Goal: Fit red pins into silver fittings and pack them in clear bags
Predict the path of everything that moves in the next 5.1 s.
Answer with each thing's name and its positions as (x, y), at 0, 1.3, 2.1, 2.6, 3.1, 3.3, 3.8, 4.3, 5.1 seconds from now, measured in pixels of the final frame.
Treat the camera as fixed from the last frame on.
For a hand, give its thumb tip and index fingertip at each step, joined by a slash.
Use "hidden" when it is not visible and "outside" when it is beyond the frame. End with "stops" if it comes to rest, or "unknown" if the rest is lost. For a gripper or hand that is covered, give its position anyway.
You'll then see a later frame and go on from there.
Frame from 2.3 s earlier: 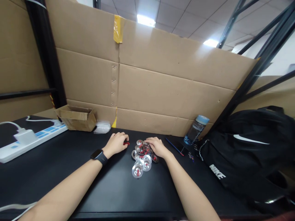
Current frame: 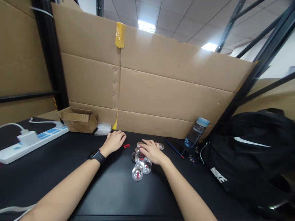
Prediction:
silver dome fitting: (140, 145) (141, 146) (160, 146) hidden hidden hidden hidden hidden hidden
silver dome fitting: hidden hidden (144, 147) (144, 147) (144, 148) (143, 149) (144, 148) (143, 150) (161, 146)
red pin: hidden (139, 147) (127, 145) (127, 147) hidden hidden hidden hidden hidden
red pin: hidden hidden hidden hidden hidden hidden (144, 149) (142, 151) (128, 148)
left hand: (126, 136)/(126, 138) (137, 145)/(138, 147) (126, 146)/(125, 143) (128, 148)/(129, 148) (138, 145)/(140, 145) (143, 151)/(144, 150) (136, 144)/(135, 145) (143, 151)/(143, 152) (128, 150)/(128, 147)
right hand: (141, 149)/(139, 145) (141, 151)/(140, 141) (159, 149)/(159, 145) (149, 154)/(148, 148) (148, 148)/(147, 148) (145, 152)/(142, 151) (148, 148)/(146, 149) (145, 149)/(143, 150) (164, 143)/(162, 143)

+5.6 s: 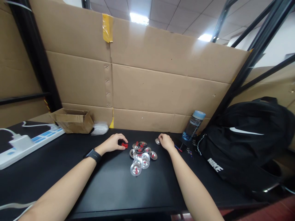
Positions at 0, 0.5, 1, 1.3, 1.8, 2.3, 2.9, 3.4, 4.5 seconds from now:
silver dome fitting: (143, 144) (143, 144) (143, 144) (142, 145) (140, 146) (146, 142) (159, 141) (157, 141) hidden
silver dome fitting: hidden hidden hidden hidden hidden (141, 145) (141, 145) (141, 145) (143, 139)
red pin: (142, 145) (142, 145) (141, 146) (141, 146) (139, 145) (128, 139) (125, 144) (125, 144) hidden
left hand: (126, 148)/(127, 143) (127, 148)/(128, 143) (130, 141)/(132, 140) (136, 142)/(139, 143) (138, 146)/(138, 147) (127, 137)/(127, 138) (122, 140)/(122, 143) (125, 142)/(125, 143) (130, 138)/(132, 139)
right hand: (160, 138)/(159, 140) (154, 140)/(153, 139) (146, 143)/(145, 144) (144, 141)/(144, 142) (142, 144)/(141, 144) (148, 139)/(148, 138) (163, 138)/(160, 138) (157, 141)/(157, 141) (146, 139)/(144, 136)

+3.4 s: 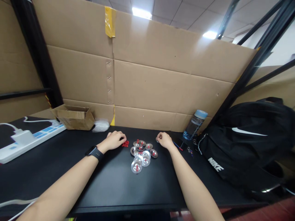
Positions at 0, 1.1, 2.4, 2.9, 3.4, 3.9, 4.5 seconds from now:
silver dome fitting: (142, 143) (144, 137) (137, 140) (137, 141) (139, 140) (143, 138) (159, 139)
red pin: hidden (145, 136) (137, 140) (138, 141) (139, 140) (136, 141) (126, 142)
left hand: (126, 139)/(126, 141) (131, 136)/(133, 136) (136, 141)/(136, 140) (135, 140)/(134, 143) (136, 142)/(135, 143) (133, 141)/(133, 140) (124, 143)/(124, 143)
right hand: (158, 139)/(158, 139) (147, 137)/(145, 135) (138, 148)/(138, 135) (137, 151)/(137, 138) (140, 149)/(140, 137) (144, 144)/(144, 134) (159, 142)/(157, 138)

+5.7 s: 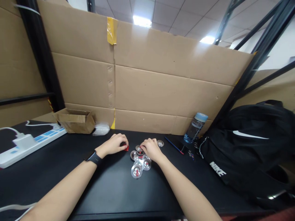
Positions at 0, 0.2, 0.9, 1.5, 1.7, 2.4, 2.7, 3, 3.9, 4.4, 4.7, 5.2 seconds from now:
silver dome fitting: (139, 148) (141, 144) (138, 145) (158, 138) (160, 140) hidden hidden hidden hidden hidden hidden hidden
silver dome fitting: (149, 150) (149, 150) (149, 150) (149, 150) (149, 150) (148, 150) (145, 146) (141, 149) (161, 142) stops
silver dome fitting: (141, 153) (141, 153) (141, 153) (141, 153) (141, 153) (141, 153) (141, 153) (141, 153) (141, 153) (141, 153) (141, 152) (139, 144)
red pin: hidden hidden (138, 145) (126, 145) (126, 146) hidden hidden hidden hidden hidden hidden hidden
red pin: (149, 150) (149, 150) (149, 150) (149, 150) (149, 150) (148, 150) (146, 147) (141, 150) (126, 146) hidden hidden hidden
left hand: (127, 146)/(128, 147) (133, 146)/(135, 144) (137, 146)/(137, 146) (126, 142)/(126, 144) (124, 144)/(124, 145) (128, 142)/(127, 144) (134, 142)/(137, 142) (141, 151)/(142, 151) (127, 143)/(126, 144) (128, 143)/(130, 143) (129, 142)/(130, 143) (136, 143)/(138, 143)
right hand: (142, 146)/(141, 148) (143, 142)/(142, 144) (138, 147)/(139, 142) (154, 141)/(155, 136) (157, 144)/(158, 139) (152, 150)/(148, 150) (147, 147)/(145, 147) (142, 151)/(140, 151) (164, 138)/(161, 137) (157, 141)/(154, 140) (140, 157)/(138, 154) (142, 141)/(141, 143)

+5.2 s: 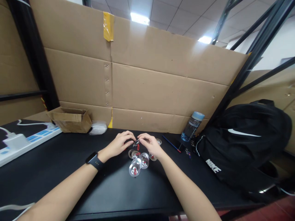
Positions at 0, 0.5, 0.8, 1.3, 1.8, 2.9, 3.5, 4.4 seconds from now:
silver dome fitting: (136, 143) (137, 142) (144, 137) (158, 141) (158, 141) (158, 141) (158, 141) hidden
silver dome fitting: (153, 157) (153, 157) (153, 157) (153, 157) (153, 155) (146, 135) (138, 140) (158, 141)
red pin: (138, 147) (137, 143) (132, 139) (123, 144) hidden hidden hidden hidden
red pin: (153, 157) (153, 157) (153, 157) (153, 157) (153, 156) (144, 133) (136, 142) (123, 144)
left hand: (133, 141)/(136, 141) (137, 140)/(137, 141) (129, 136)/(129, 137) (123, 140)/(122, 142) (123, 141)/(121, 143) (130, 139)/(132, 138) (136, 143)/(135, 143) (122, 141)/(122, 142)
right hand: (140, 140)/(138, 141) (140, 138)/(138, 139) (147, 134)/(146, 136) (162, 138)/(160, 137) (155, 159)/(150, 151) (144, 138)/(149, 136) (136, 146)/(141, 137) (157, 144)/(158, 139)

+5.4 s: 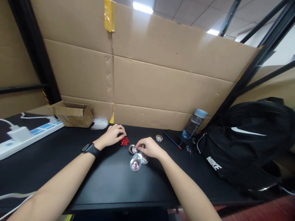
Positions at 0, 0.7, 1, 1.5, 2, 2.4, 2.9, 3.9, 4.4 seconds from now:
silver dome fitting: (136, 149) (137, 139) (139, 141) (159, 134) (159, 137) stops
silver dome fitting: (132, 149) (132, 149) (132, 149) (132, 149) (132, 149) (133, 149) (133, 149) (141, 138) (141, 139)
red pin: (139, 148) (139, 139) (135, 140) (125, 136) (125, 139) hidden hidden hidden hidden
red pin: hidden (133, 150) (133, 150) (133, 150) (133, 150) (133, 151) (135, 147) (139, 138) (139, 139)
left hand: (126, 135)/(126, 136) (135, 140)/(136, 140) (134, 140)/(134, 140) (123, 135)/(123, 135) (123, 136)/(122, 137) (132, 147)/(133, 147) (135, 149)/(133, 151) (138, 135)/(137, 139) (138, 136)/(137, 138)
right hand: (139, 149)/(136, 149) (137, 147)/(136, 135) (135, 148)/(136, 136) (156, 138)/(157, 132) (157, 140)/(158, 136) (157, 141)/(158, 135) (153, 141)/(152, 133) (144, 142)/(138, 134) (142, 140)/(140, 134)

